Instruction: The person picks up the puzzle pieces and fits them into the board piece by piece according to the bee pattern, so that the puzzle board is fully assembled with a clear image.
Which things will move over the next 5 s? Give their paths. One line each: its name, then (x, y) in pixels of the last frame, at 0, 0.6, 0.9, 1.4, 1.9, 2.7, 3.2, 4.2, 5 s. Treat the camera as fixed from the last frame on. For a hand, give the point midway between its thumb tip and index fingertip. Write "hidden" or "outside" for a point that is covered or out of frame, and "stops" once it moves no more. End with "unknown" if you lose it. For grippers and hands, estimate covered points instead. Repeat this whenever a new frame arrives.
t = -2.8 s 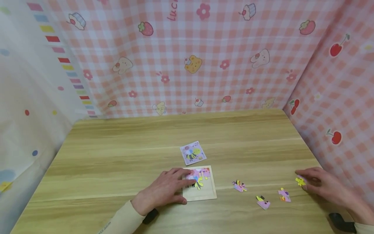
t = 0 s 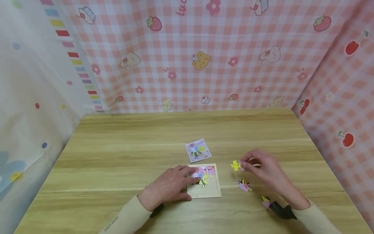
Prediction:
yellow bee-face puzzle piece: (238, 166) (223, 169) (219, 171) (214, 175) (211, 177) (210, 178) stops
right hand: (238, 163) (223, 164) (220, 165) (215, 169) (213, 171) (212, 172) (215, 170) (213, 187) (210, 191)

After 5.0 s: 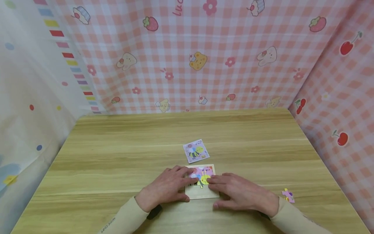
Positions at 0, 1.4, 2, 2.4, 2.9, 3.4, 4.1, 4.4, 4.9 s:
left hand: (193, 186) (187, 179) stops
right hand: (208, 192) (221, 174) (234, 172) (237, 176) (238, 182) (239, 181) (252, 178) (255, 188) (258, 197)

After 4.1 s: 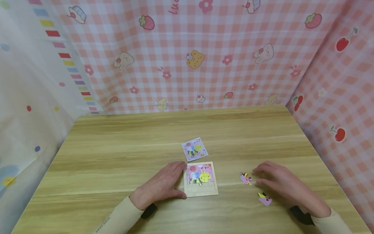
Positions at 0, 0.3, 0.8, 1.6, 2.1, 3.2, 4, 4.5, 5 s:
pink corner puzzle piece with bee tail: (265, 199) (265, 199) (264, 199) (257, 193) (244, 188) (213, 181) (197, 184) (194, 183) (192, 185)
right hand: (250, 175) (253, 185) (256, 194) (251, 186) (240, 180) (212, 174) (197, 176) (193, 176) (191, 178)

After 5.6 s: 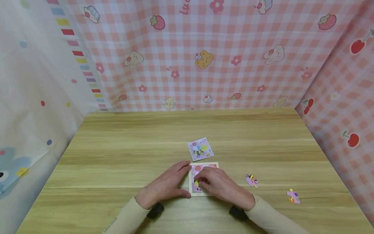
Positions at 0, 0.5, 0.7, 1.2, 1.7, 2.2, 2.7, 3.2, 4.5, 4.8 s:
right hand: (196, 179) (197, 179) (200, 178) (201, 188) (200, 190) (201, 191) (203, 187) (209, 182) stops

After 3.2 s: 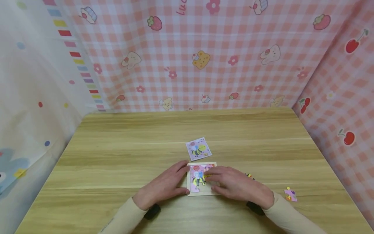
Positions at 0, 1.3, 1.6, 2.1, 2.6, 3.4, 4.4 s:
left hand: (189, 176) (192, 186) (192, 184) (192, 184) (192, 184) (192, 183) (190, 180)

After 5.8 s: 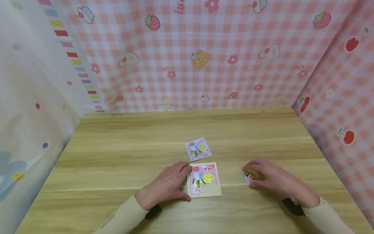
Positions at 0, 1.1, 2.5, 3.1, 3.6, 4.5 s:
pink puzzle piece with bee stripes: (249, 179) (250, 178) (250, 178) (245, 177) (229, 178) (209, 183)
pink puzzle piece with orange spot: hidden (293, 194) hidden hidden (285, 186) (285, 186)
right hand: (242, 174) (281, 181) (245, 173) (240, 175) (226, 175) (207, 179)

